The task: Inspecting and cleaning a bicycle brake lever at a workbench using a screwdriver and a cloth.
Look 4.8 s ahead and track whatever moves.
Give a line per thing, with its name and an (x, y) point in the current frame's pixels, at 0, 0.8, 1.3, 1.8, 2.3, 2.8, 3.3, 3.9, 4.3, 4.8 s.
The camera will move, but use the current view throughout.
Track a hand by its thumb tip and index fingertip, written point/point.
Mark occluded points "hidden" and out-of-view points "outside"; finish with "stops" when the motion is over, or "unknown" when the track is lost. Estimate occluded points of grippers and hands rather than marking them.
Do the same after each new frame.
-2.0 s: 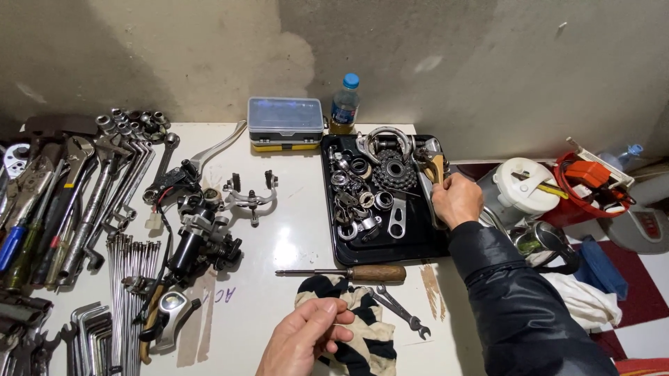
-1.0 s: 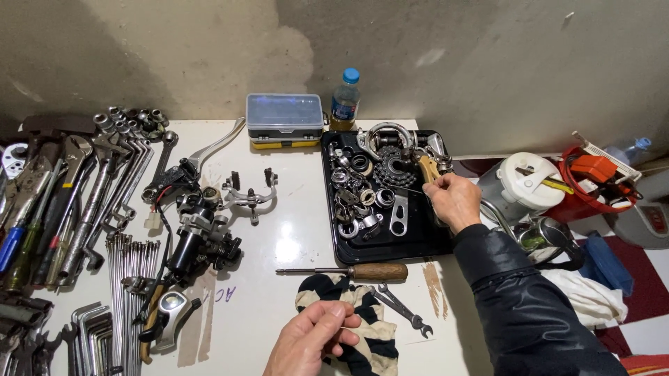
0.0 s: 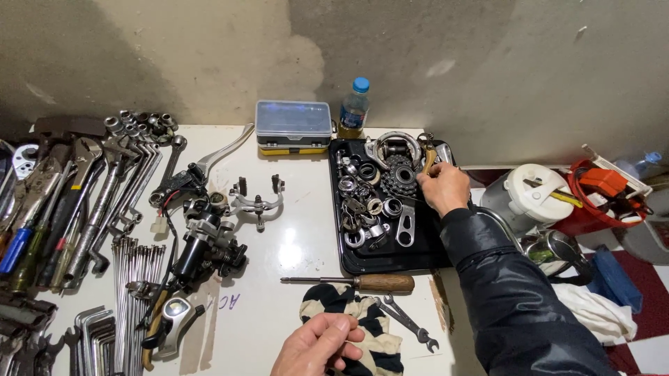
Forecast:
brake lever with tan handle: (430, 157) (397, 176) stops
brake lever with tan handle: (160, 302) (160, 302) (160, 302) (160, 302) (160, 302) (131, 306) (71, 289) (45, 297) (141, 299) (280, 301)
left hand: (341, 323)/(357, 325) (318, 331)/(326, 345) outside outside (88, 324)/(103, 284) (108, 291)/(122, 275) (29, 299)/(23, 286) (8, 321)/outside (90, 335)/(94, 323) (269, 327)/(253, 304)
right hand: (423, 178)/(432, 177) outside outside/(315, 368) outside/(308, 364) (329, 365)/(325, 326) (337, 347)/(336, 330) (331, 358)/(334, 323) (303, 349)/(309, 324) (276, 369)/(283, 328) (293, 336)/(281, 321)

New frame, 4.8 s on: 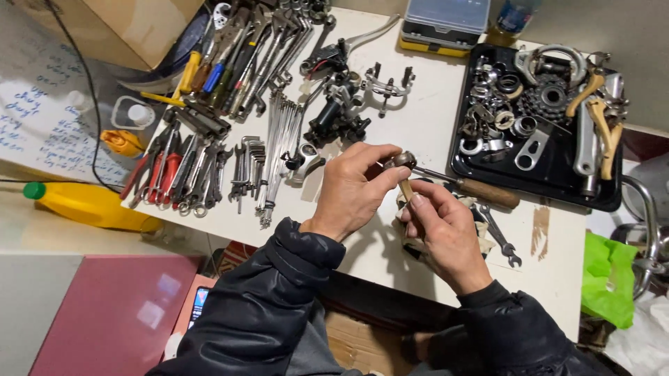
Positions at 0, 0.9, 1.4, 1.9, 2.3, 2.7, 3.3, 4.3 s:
brake lever with tan handle: (403, 178) (433, 180) (424, 175) (418, 184) (416, 191) (426, 188) (431, 178) (399, 158)
black and cream striped cloth: (434, 232) (434, 232) (434, 232) (434, 232) (434, 232) (434, 232) (434, 232) (435, 217)
left hand: (403, 173)/(394, 150) (441, 173)/(441, 153) (433, 163)/(442, 154) (433, 174)/(435, 163) (438, 180)/(435, 190) (433, 174)/(426, 185) (430, 174)/(430, 197) (406, 158)/(412, 170)
right hand: (416, 197)/(406, 185) (448, 195)/(426, 181) (432, 199)/(423, 184) (456, 187)/(455, 172) (457, 188)/(457, 174) (454, 190)/(449, 177) (446, 195)/(452, 177) (440, 243)/(448, 228)

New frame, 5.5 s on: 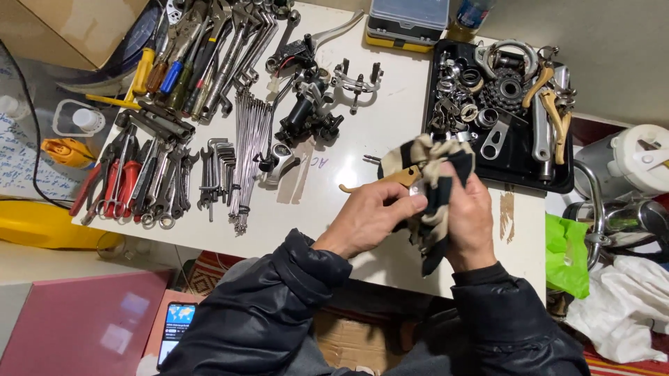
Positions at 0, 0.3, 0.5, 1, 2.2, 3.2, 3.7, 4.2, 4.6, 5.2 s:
brake lever with tan handle: (403, 178) (391, 186) (395, 188) (396, 191) (401, 184) (428, 176) (430, 185) (433, 179) (431, 176) (399, 164)
left hand: (424, 205)/(412, 216) (425, 218)/(406, 226) (431, 222)/(408, 232) (428, 226)/(410, 235) (425, 217)/(414, 225) (419, 208)/(415, 174) (417, 208)/(406, 177) (418, 209)/(409, 176) (417, 206)/(407, 177) (399, 185)/(402, 187)
right hand: (448, 167)/(439, 169) (420, 187)/(426, 168) (418, 180)/(422, 164) (424, 184)/(425, 168) (433, 184)/(443, 172) (439, 186)/(448, 170) (432, 200)/(437, 178) (434, 195)/(438, 176) (436, 197)/(439, 174) (442, 188)/(443, 172)

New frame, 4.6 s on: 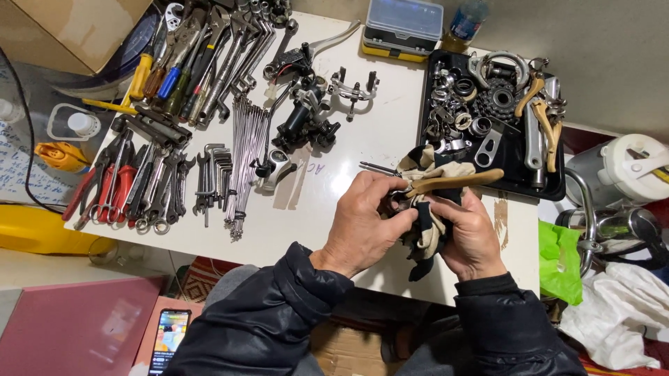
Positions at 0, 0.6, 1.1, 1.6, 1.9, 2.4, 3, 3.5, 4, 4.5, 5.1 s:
brake lever with tan handle: (429, 185) (397, 172) (406, 185) (404, 186) (388, 171) (366, 169) (360, 166) (385, 183) (390, 185) (375, 200) (384, 200)
black and cream striped cloth: (433, 204) (433, 204) (425, 209) (426, 216) (420, 207) (409, 199) (412, 199) (402, 213) (408, 225) (396, 240) (395, 244)
left hand: (415, 214)/(405, 185) (397, 193)/(400, 196) (407, 207)/(411, 199) (406, 207)/(403, 210) (390, 190)/(391, 195) (370, 187)/(374, 188) (366, 183)/(366, 183) (395, 213)/(389, 194) (401, 214)/(384, 191) (420, 193)/(410, 202) (412, 215)/(400, 216)
right hand: (433, 205)/(436, 182) (439, 196)/(440, 180) (423, 207)/(423, 183) (441, 187)/(432, 177) (414, 205)/(425, 169) (433, 199)/(423, 194) (455, 193)/(439, 175) (400, 206)/(404, 195) (414, 200)/(414, 183) (401, 203)/(401, 198) (415, 194)/(412, 183)

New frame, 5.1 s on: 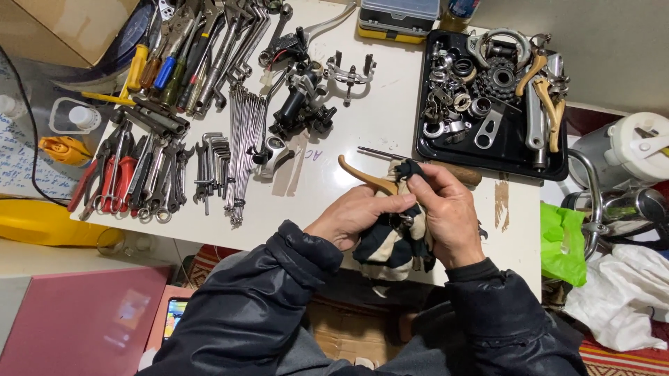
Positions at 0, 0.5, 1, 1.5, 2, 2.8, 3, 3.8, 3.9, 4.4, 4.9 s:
brake lever with tan handle: (384, 186) (360, 172) (337, 166) (332, 155) (318, 154) (292, 136) (286, 133) (293, 125) (296, 122) (299, 114) (297, 110)
black and cream striped cloth: (395, 230) (393, 214) (378, 194) (373, 180) (368, 172) (342, 142) (336, 136) (345, 128) (346, 126) stops
wooden-handled screwdriver: (424, 165) (424, 165) (430, 170) (423, 170) (422, 173) (410, 195) (381, 227) (387, 230) (391, 229) (398, 231) (399, 236)
left hand: (411, 199)/(401, 202) (383, 167)/(381, 178) (362, 154)/(366, 165) (357, 147)/(357, 157) (344, 135)/(347, 146) (313, 119)/(321, 118) (304, 117)/(312, 117) (312, 118)/(323, 121) (313, 117)/(323, 122) (317, 118)/(332, 127) (319, 121)/(329, 137)
right hand: (415, 178)/(411, 168) (405, 199)/(407, 171) (447, 177)/(441, 161) (435, 183)/(438, 163) (430, 188)/(434, 166) (423, 223)/(411, 203) (395, 256)/(387, 233) (410, 250)/(387, 241) (419, 247)/(391, 244) (429, 242)/(392, 244) (429, 248)/(389, 246)

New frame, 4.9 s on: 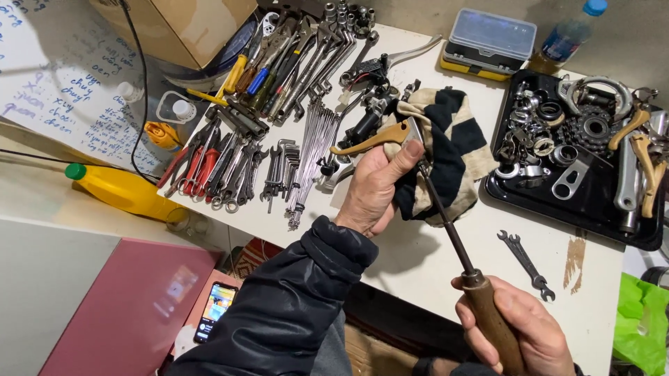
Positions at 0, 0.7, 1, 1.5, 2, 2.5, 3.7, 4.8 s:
brake lever with tan handle: (391, 134) (383, 143) (379, 145) (373, 150) (373, 174) (382, 192) (416, 174) (425, 167)
black and cream striped cloth: (442, 153) (431, 167) (424, 169) (418, 171) (411, 198) (414, 219) (413, 233) (413, 233)
wooden-handled screwdriver: (470, 274) (467, 257) (471, 257) (461, 251) (469, 255) (468, 263) (486, 263) (491, 252)
left hand: (411, 147)/(416, 163) (408, 146)/(410, 159) (402, 147)/(402, 158) (396, 148)/(402, 155) (387, 171)/(395, 182) (397, 190)/(382, 204) (412, 175)/(421, 171) (427, 167)/(430, 170)
right hand: (502, 294)/(455, 282) (463, 298)/(479, 256) (504, 300)/(476, 257) (488, 293)/(477, 259) (485, 287)/(479, 258) (480, 284)/(475, 269) (503, 298)/(498, 266) (535, 277)/(516, 266)

